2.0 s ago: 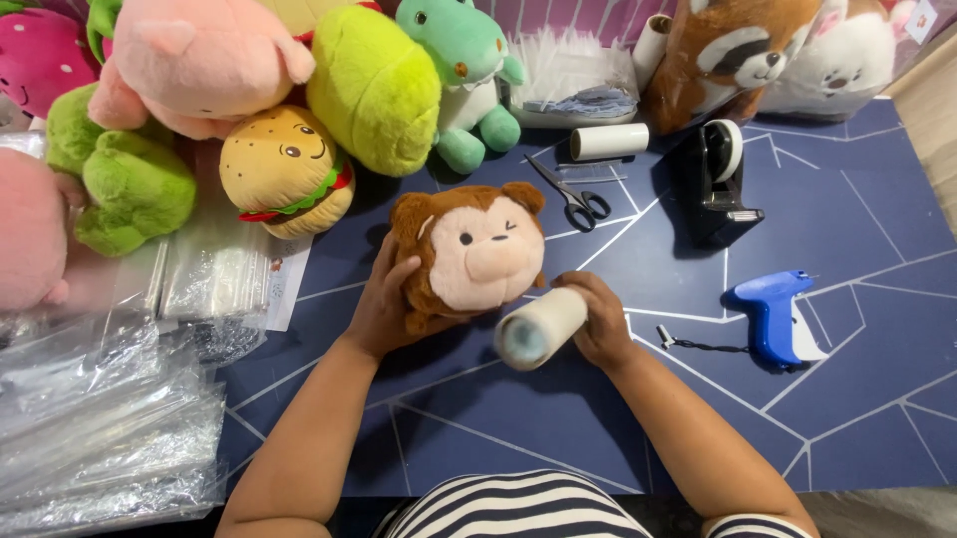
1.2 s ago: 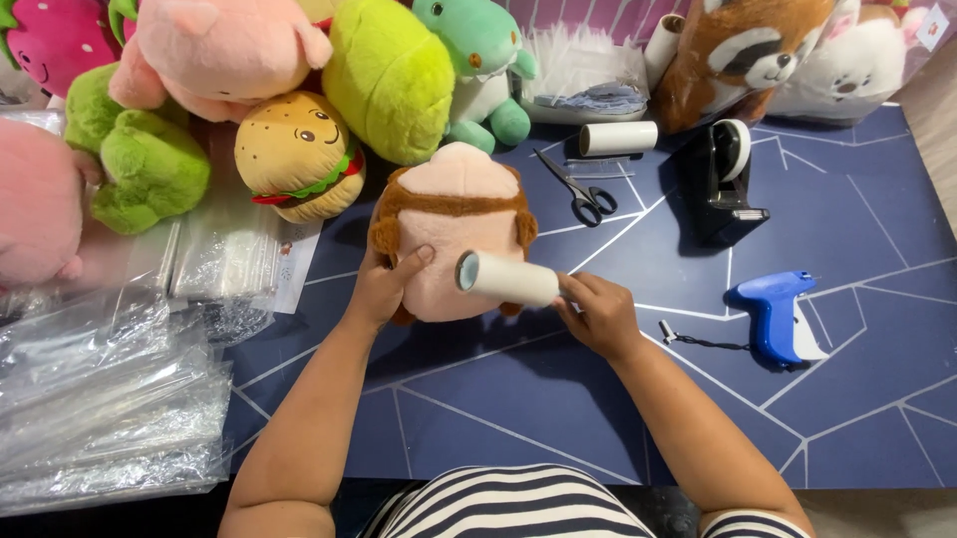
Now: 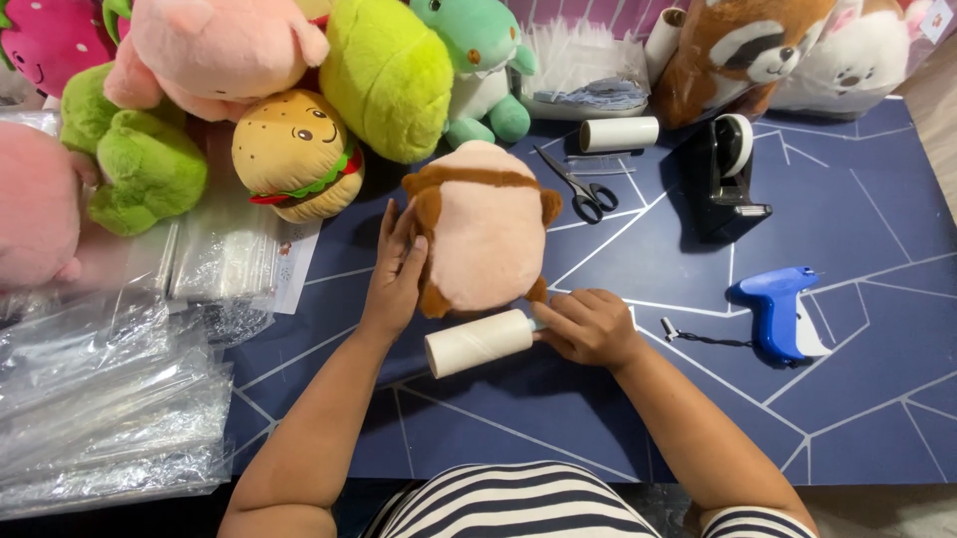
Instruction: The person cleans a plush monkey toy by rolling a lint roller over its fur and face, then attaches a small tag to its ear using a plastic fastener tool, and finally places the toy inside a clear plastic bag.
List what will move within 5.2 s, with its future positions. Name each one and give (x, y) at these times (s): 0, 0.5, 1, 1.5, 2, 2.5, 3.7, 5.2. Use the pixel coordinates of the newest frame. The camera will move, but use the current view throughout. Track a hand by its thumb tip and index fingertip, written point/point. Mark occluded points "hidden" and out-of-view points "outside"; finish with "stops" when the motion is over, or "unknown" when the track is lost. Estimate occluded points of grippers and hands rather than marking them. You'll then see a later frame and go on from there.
brown plush monkey: (478, 232) (486, 218) (488, 210) (478, 190) (449, 247) (474, 251) (479, 263) (470, 260)
lint roller with light blue handle: (489, 339) (538, 284) (634, 200) (641, 206) (637, 215) (569, 214) (545, 229) (541, 230)
left hand: (420, 243)/(414, 204) (471, 294)/(420, 199) (479, 289)/(408, 211) (423, 251)/(375, 209) (379, 267)/(333, 259) (460, 273)/(445, 229) (468, 324)/(486, 319) (405, 285)/(423, 293)
right hand: (531, 329)/(532, 305) (573, 294)/(565, 275) (631, 245)/(604, 254) (634, 249)/(607, 251) (632, 251)/(606, 260) (589, 257)/(581, 257) (573, 267)/(581, 251) (556, 274)/(562, 264)

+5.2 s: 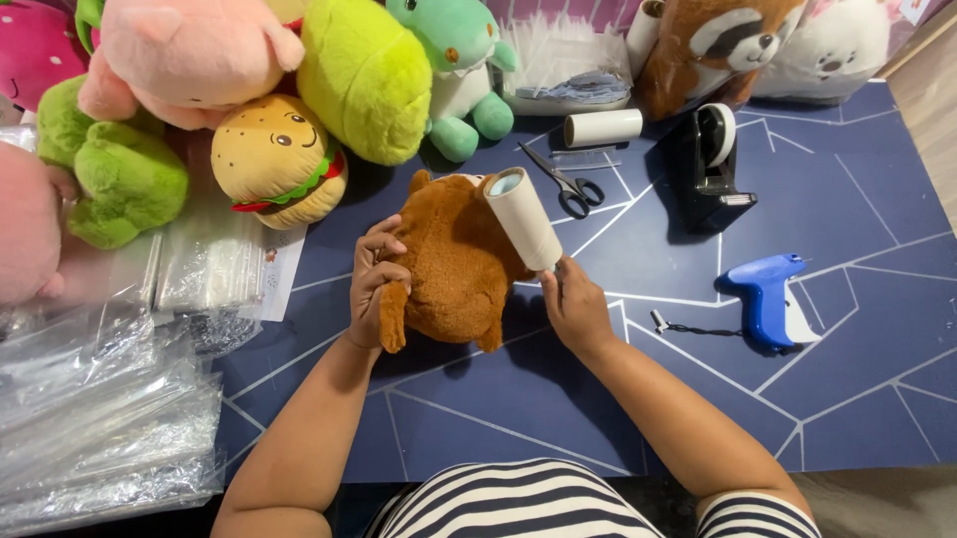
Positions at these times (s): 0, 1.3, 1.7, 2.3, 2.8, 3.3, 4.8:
brown plush monkey: (453, 260) (455, 286) (473, 284) (474, 286) (472, 285) (460, 282) (481, 291)
lint roller with light blue handle: (526, 227) (554, 299) (551, 273) (548, 214) (553, 214) (528, 241) (538, 266)
left hand: (388, 287)/(408, 295) (384, 284)/(387, 218) (434, 299)/(415, 230) (436, 310)/(449, 236) (428, 309)/(441, 235) (411, 315)/(427, 238) (446, 311)/(448, 225)
right hand: (543, 271)/(549, 260) (585, 301)/(577, 302) (582, 283)/(571, 276) (578, 248)/(584, 237) (584, 248)/(586, 242) (559, 272)/(559, 276) (604, 254)/(606, 282)

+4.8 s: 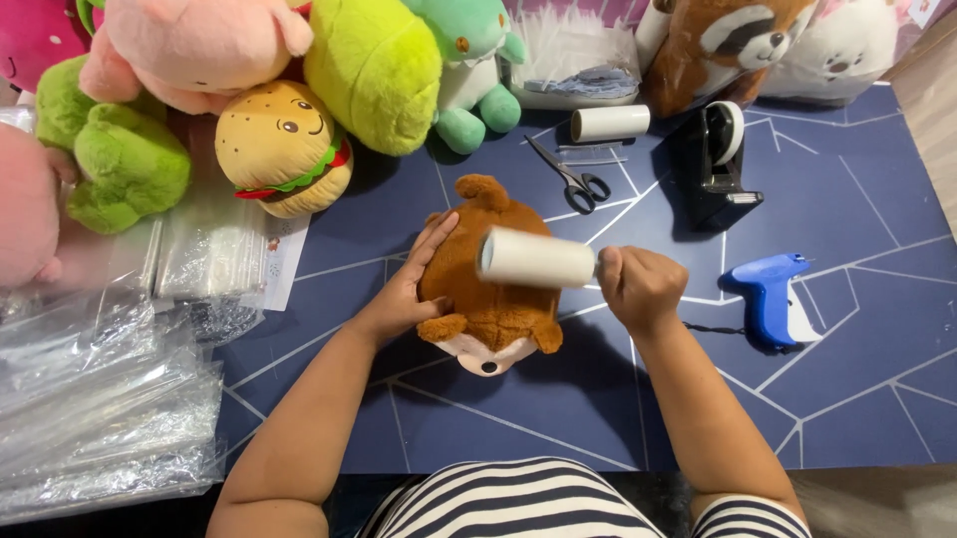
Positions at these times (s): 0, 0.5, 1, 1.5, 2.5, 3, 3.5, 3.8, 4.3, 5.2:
brown plush monkey: (487, 284) (486, 279) (493, 281) (488, 275) (491, 283) (491, 278) (479, 271) (480, 265) (484, 269) (495, 280)
lint roller with light blue handle: (546, 260) (568, 241) (565, 210) (537, 331) (545, 233) (547, 236) (544, 239) (559, 210) (563, 218) (555, 231)
left hand: (453, 304)/(456, 217) (448, 302)/(454, 222) (449, 305)/(477, 302) (480, 219)/(490, 210) (474, 204)/(496, 201) (468, 211)/(498, 201) (441, 205)/(471, 189) (437, 207)/(469, 188) (445, 205)/(478, 188) (465, 214)/(497, 200)
right hand: (613, 250)/(613, 278) (631, 237)/(618, 267) (614, 228)/(605, 266) (587, 299)/(580, 302) (605, 237)/(611, 268) (603, 238)/(601, 267) (593, 253)/(585, 284) (608, 232)/(595, 269) (617, 229)/(610, 264) (617, 235)/(622, 270)

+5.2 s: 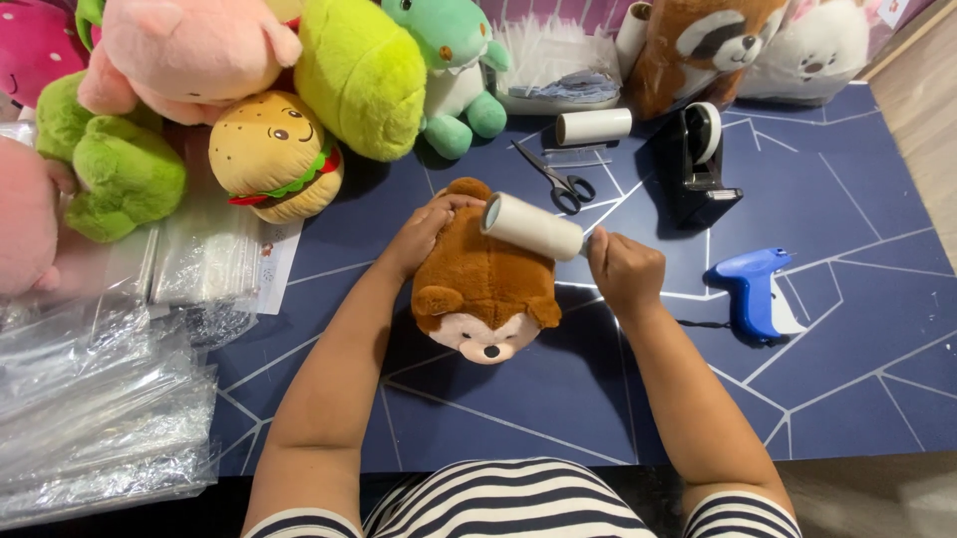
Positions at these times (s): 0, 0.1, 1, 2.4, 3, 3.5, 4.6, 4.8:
brown plush monkey: (483, 278) (487, 277) (497, 275) (469, 279) (461, 277) (460, 283) (444, 299) (446, 299)
lint roller with light blue handle: (540, 229) (550, 221) (554, 219) (535, 237) (588, 208) (591, 199) (501, 275) (502, 255)
left hand: (452, 215)/(483, 200) (452, 215)/(484, 201) (462, 218)/(493, 193) (471, 219)/(474, 195) (447, 231)/(464, 205) (491, 222)/(486, 196) (464, 371)/(461, 352) (485, 379)/(460, 351)
right hand: (599, 231)/(606, 265) (608, 227)/(612, 261) (612, 226)/(612, 260) (590, 244)/(589, 267) (628, 231)/(598, 272) (629, 223)/(599, 270) (550, 298)/(557, 286) (554, 281)/(558, 269)

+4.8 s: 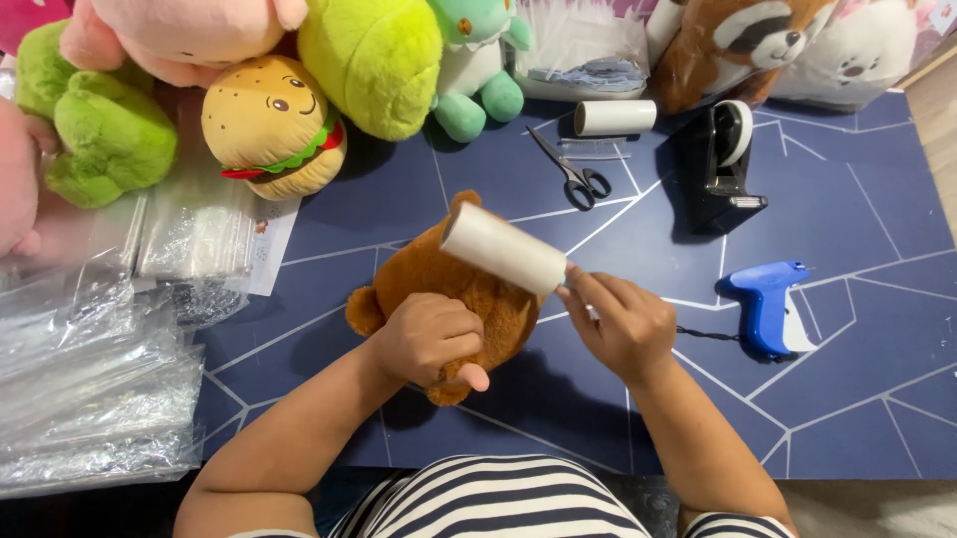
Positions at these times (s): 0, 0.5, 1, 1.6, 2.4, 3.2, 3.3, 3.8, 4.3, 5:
brown plush monkey: (452, 299) (457, 299) (457, 287) (476, 290) (490, 288) (494, 288) stops
lint roller with light blue handle: (513, 254) (532, 238) (550, 231) (560, 222) (588, 201) (571, 218) (585, 212) (553, 264) (551, 248) (545, 252)
left hand: (489, 389)/(462, 354) (494, 399)/(464, 361) (392, 269)/(381, 258) (451, 235)/(433, 180) (543, 316)/(506, 227) (497, 277)/(486, 313) (497, 297)/(491, 325) (499, 308)/(495, 332) (466, 261)/(476, 250) (467, 269)/(452, 248)
right hand: (567, 285)/(572, 274) (581, 273)/(587, 258) (596, 273)/(596, 261) (604, 268)/(606, 252) (627, 265)/(628, 244) (624, 259)/(626, 249) (634, 256)/(633, 247) (614, 280)/(610, 273) (606, 271)/(602, 263) (602, 276)/(602, 268)

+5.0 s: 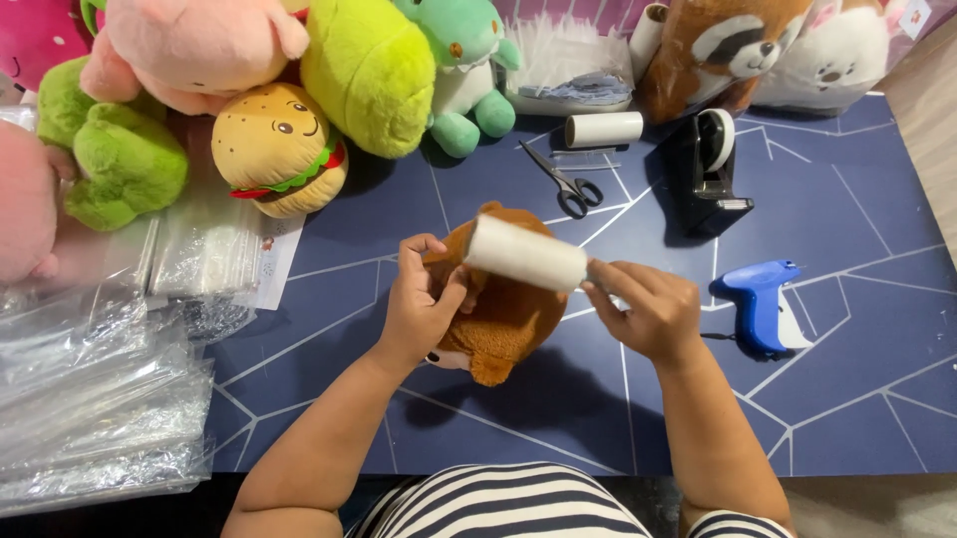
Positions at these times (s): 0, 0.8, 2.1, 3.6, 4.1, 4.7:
brown plush monkey: (490, 294) (487, 293) (490, 289) (494, 287) (492, 284) (489, 266)
lint roller with light blue handle: (535, 256) (576, 210) (555, 215) (556, 211) (575, 211) (586, 226)
left hand: (460, 273)/(446, 254) (472, 301)/(503, 276) (456, 248)/(436, 231) (498, 223)/(530, 161) (461, 377)/(393, 267) (490, 384)/(396, 246)
right hand: (590, 276)/(590, 268) (617, 247)/(619, 241) (584, 257)/(585, 258) (583, 250)/(580, 253) (601, 249)/(603, 240) (550, 245)/(542, 201)

